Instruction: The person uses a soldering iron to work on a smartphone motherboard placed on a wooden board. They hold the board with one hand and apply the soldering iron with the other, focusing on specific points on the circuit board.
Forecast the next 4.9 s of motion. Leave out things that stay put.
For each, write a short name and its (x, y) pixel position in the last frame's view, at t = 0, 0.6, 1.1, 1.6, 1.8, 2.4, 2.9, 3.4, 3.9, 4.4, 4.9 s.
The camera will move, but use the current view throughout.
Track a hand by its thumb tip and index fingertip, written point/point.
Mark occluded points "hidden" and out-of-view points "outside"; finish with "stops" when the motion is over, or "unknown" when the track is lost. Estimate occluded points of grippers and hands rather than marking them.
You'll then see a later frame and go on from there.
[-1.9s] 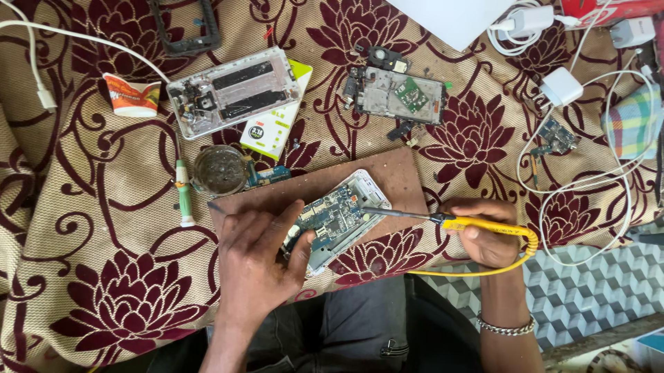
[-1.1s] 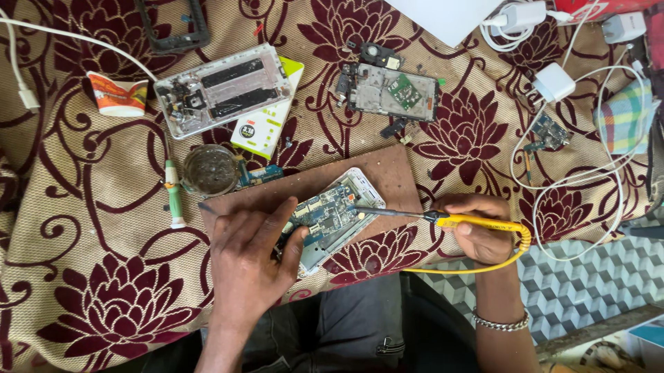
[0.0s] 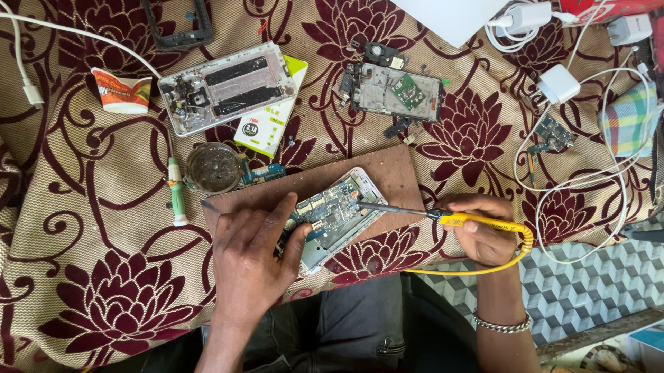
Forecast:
right hand: (470, 227)/(453, 207) (465, 227)/(453, 208) (456, 229)/(449, 203) (453, 234)/(449, 206) (451, 238)/(449, 211) (445, 239)/(444, 215) (454, 234)/(448, 211) (460, 230)/(451, 208) stops

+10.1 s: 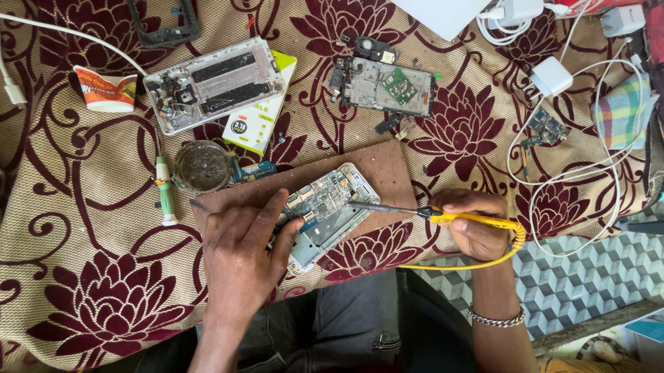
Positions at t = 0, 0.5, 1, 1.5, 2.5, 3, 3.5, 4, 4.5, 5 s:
left hand: (300, 227)/(281, 194) (300, 225)/(277, 193) (311, 246)/(276, 192) (311, 243)/(277, 198) stops
right hand: (458, 224)/(449, 210) (474, 225)/(464, 207) (472, 226)/(461, 206) (470, 223)/(460, 207) (467, 223)/(457, 207) (467, 222)/(453, 206) stops

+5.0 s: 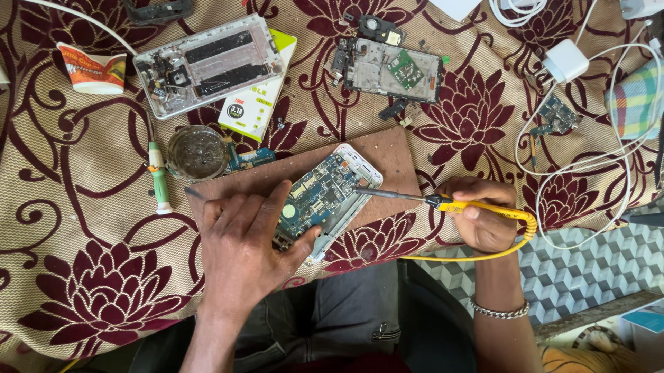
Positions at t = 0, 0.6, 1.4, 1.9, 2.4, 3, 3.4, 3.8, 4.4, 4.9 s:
yellow soldering iron: (443, 204) (446, 204) (442, 205) (442, 206) (442, 205) (441, 204) (442, 203) (441, 203) (441, 205) (457, 204)
right hand: (471, 213)/(461, 195) (473, 211)/(462, 196) (469, 214)/(458, 199) (470, 216)/(457, 200) (467, 215)/(456, 197) (468, 213)/(458, 196) (468, 214)/(458, 196) (467, 213)/(457, 197) (465, 214)/(457, 197) (492, 209)/(471, 199)

